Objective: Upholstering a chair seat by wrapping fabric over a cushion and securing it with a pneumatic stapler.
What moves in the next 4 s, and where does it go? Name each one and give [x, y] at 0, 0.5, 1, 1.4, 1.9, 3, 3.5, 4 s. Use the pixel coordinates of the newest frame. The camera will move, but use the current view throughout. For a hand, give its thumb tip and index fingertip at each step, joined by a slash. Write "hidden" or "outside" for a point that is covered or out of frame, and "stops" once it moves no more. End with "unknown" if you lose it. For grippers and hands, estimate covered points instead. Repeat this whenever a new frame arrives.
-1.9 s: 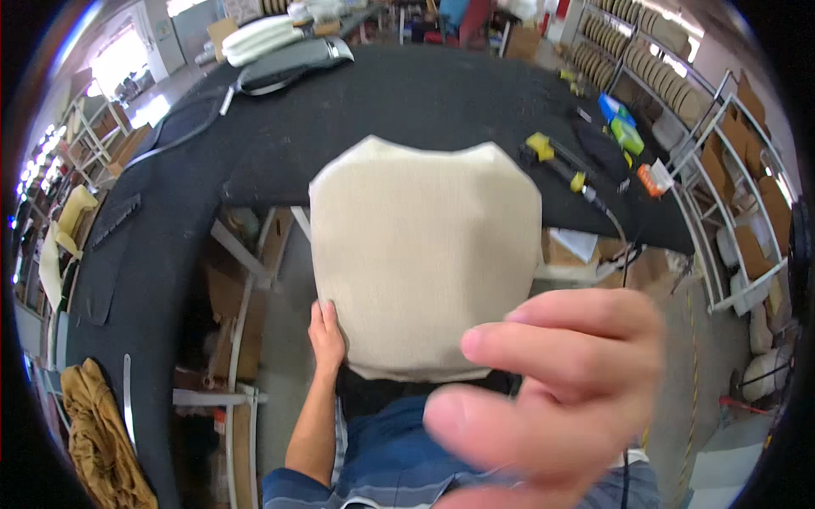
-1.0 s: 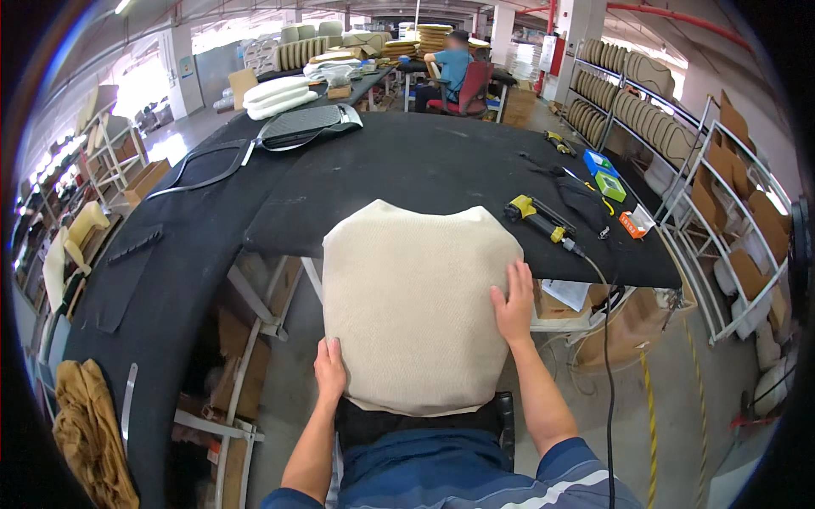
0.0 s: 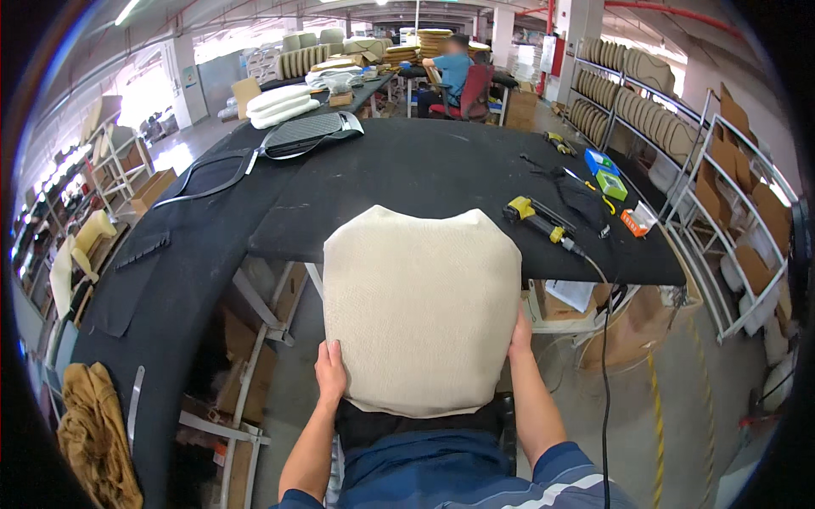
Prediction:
left hand: [334, 346]/[336, 345] [331, 339]/[325, 335] [484, 353]/[484, 321] [380, 262]/[360, 240] [409, 287]/[402, 259] [500, 365]/[512, 341] [497, 322]/[500, 294] [339, 277]/[322, 271]

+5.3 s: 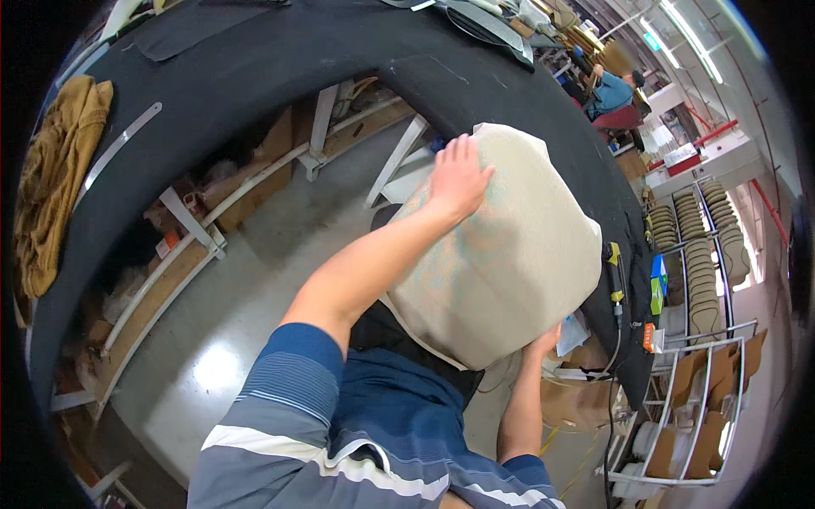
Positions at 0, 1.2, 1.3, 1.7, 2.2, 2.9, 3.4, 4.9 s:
beige fabric-covered seat cushion: [494, 247] [473, 232] [473, 231] [477, 236] [470, 240] [471, 241] stops
left hand: [488, 168]/[467, 135] [544, 300]/[560, 270] [548, 311]/[566, 283] [539, 289]/[560, 261] [541, 330]/[561, 312] [484, 287]/[493, 250] [481, 239]/[495, 201] [441, 168]/[421, 139]
right hand: [556, 312]/[551, 303] [538, 303]/[525, 288] [536, 301]/[525, 289] [535, 301]/[524, 294] [525, 304]/[527, 300] [541, 303]/[534, 291] [546, 308]/[540, 298] [545, 308]/[538, 298]

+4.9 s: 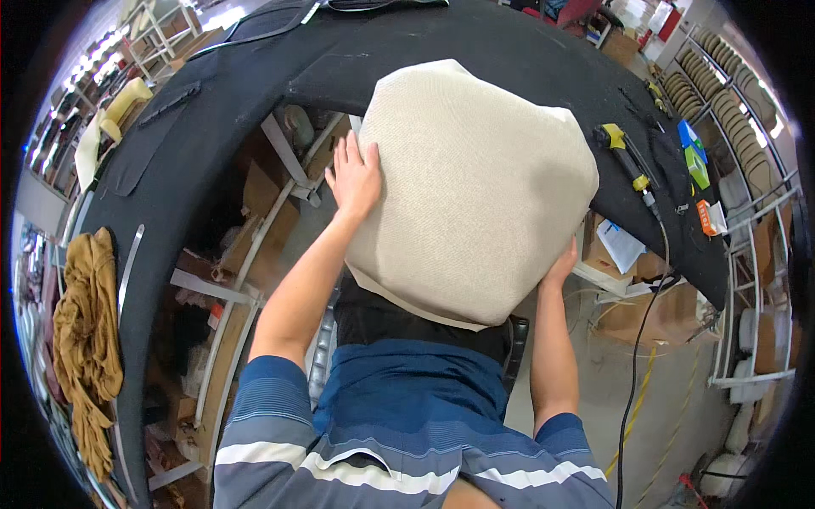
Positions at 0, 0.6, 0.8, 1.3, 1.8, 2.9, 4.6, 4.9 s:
beige fabric-covered seat cushion: [469, 193] [465, 190] [468, 189] [463, 195] [462, 194] [472, 248] [480, 266] [475, 266]
left hand: [377, 144]/[351, 129] [537, 279]/[559, 251] [430, 208]/[426, 172] [436, 161]/[413, 127] [486, 219]/[496, 184] [428, 254]/[448, 257] [522, 154]/[515, 113] [460, 204]/[465, 170]
right hand: [569, 231]/[560, 223] [568, 232]/[558, 223] [571, 232]/[560, 225] [560, 232]/[551, 222] [565, 232]/[554, 224] [519, 195]/[504, 196] [544, 194]/[529, 195] [534, 195]/[520, 194]

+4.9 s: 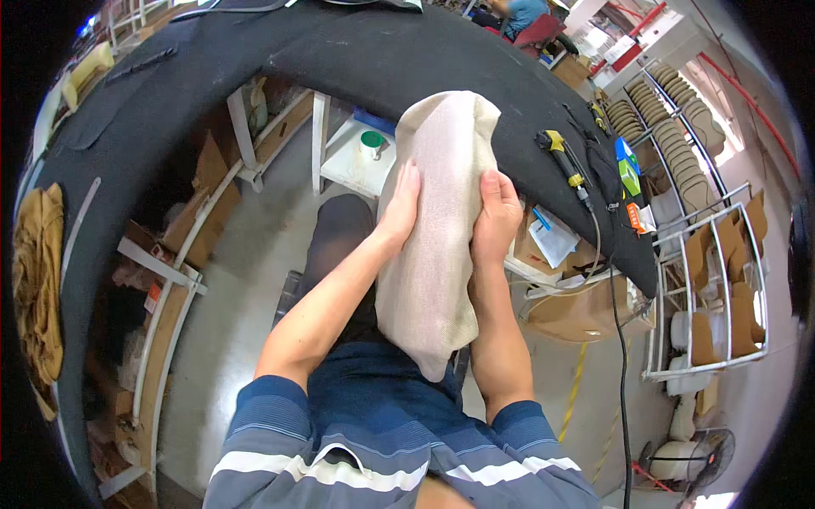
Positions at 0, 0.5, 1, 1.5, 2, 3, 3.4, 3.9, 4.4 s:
beige fabric-covered seat cushion: [437, 235] [403, 214] [416, 203] [430, 203] [421, 210] [419, 222] [418, 221] [420, 222] [408, 220]
yellow and black pneumatic stapler: [562, 157] [562, 157] [562, 157] [570, 165] [559, 163] [481, 195] [483, 197] [485, 198] [464, 192]
left hand: [429, 178]/[432, 153] [411, 144]/[429, 156] [388, 241]/[405, 169] [397, 248]/[414, 169] [404, 247]/[416, 173] [412, 241]/[417, 177] [413, 241]/[418, 178] [414, 242]/[417, 183] [405, 239]/[412, 180]
right hand: [494, 175]/[480, 175] [436, 165]/[432, 166] [423, 171]/[422, 172] [558, 157]/[568, 150] [554, 176]/[561, 153] [478, 226]/[476, 201] [479, 227]/[478, 203] [481, 226]/[478, 201] [475, 225]/[472, 198]

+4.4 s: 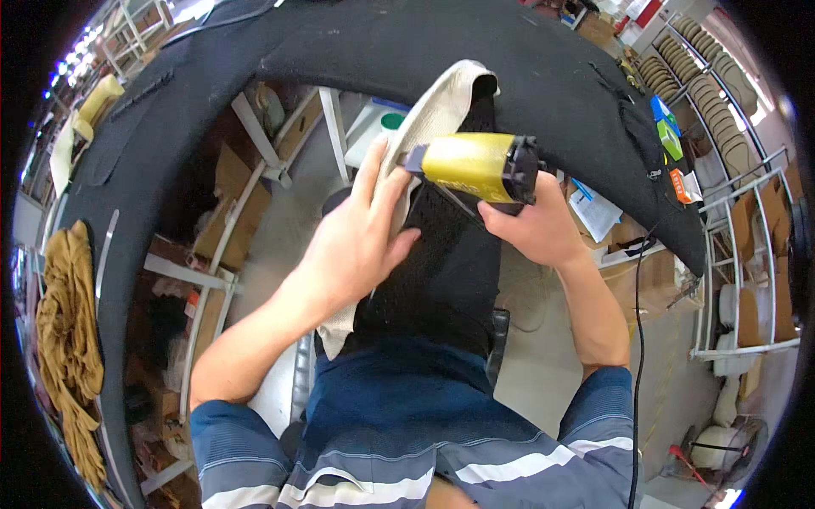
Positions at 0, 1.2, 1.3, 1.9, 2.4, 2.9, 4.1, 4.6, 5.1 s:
beige fabric-covered seat cushion: [410, 214] [478, 230] [478, 234] [486, 240] [489, 238] [496, 249] [467, 229] [484, 232] [465, 225]
yellow and black pneumatic stapler: [476, 173] [595, 131] stops
left hand: [411, 235]/[408, 169] [465, 239]/[456, 175] [435, 180]/[437, 164] [567, 138]/[569, 98] [479, 162]/[484, 162] [450, 196]/[452, 191] [555, 118]/[568, 90] [550, 218]/[575, 184] [490, 172]/[506, 145]
right hand: [490, 211]/[485, 180] [515, 155]/[507, 181] [528, 159]/[512, 185] [555, 170]/[532, 181] [561, 166]/[556, 146] [564, 169]/[551, 149] [536, 169]/[515, 171] [538, 179]/[518, 179] [526, 162]/[509, 183]

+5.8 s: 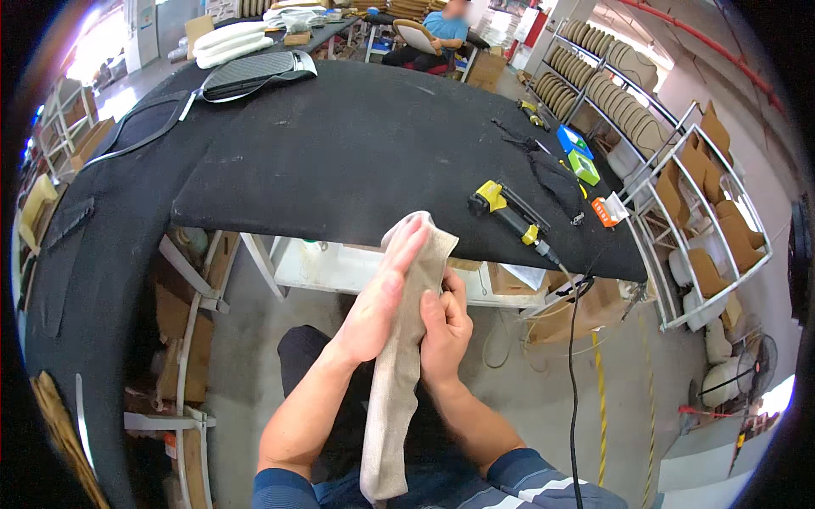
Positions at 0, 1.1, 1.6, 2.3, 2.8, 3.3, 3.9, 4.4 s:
beige fabric-covered seat cushion: [405, 356] [400, 356] [400, 352] [386, 356] [370, 355] [359, 355] [368, 351] [371, 357]
left hand: [397, 278]/[416, 227] [385, 293]/[410, 294] [389, 283]/[409, 277] [395, 248]/[427, 253] [373, 239]/[382, 225] [357, 271]/[351, 238] [352, 297]/[346, 247] [369, 279]/[358, 241]
right hand: [426, 294]/[422, 320] [426, 294]/[417, 319] [427, 294]/[418, 319] [413, 290]/[413, 316] [394, 290]/[398, 313] [372, 289]/[383, 310] [364, 299]/[374, 305] [385, 291]/[394, 308]

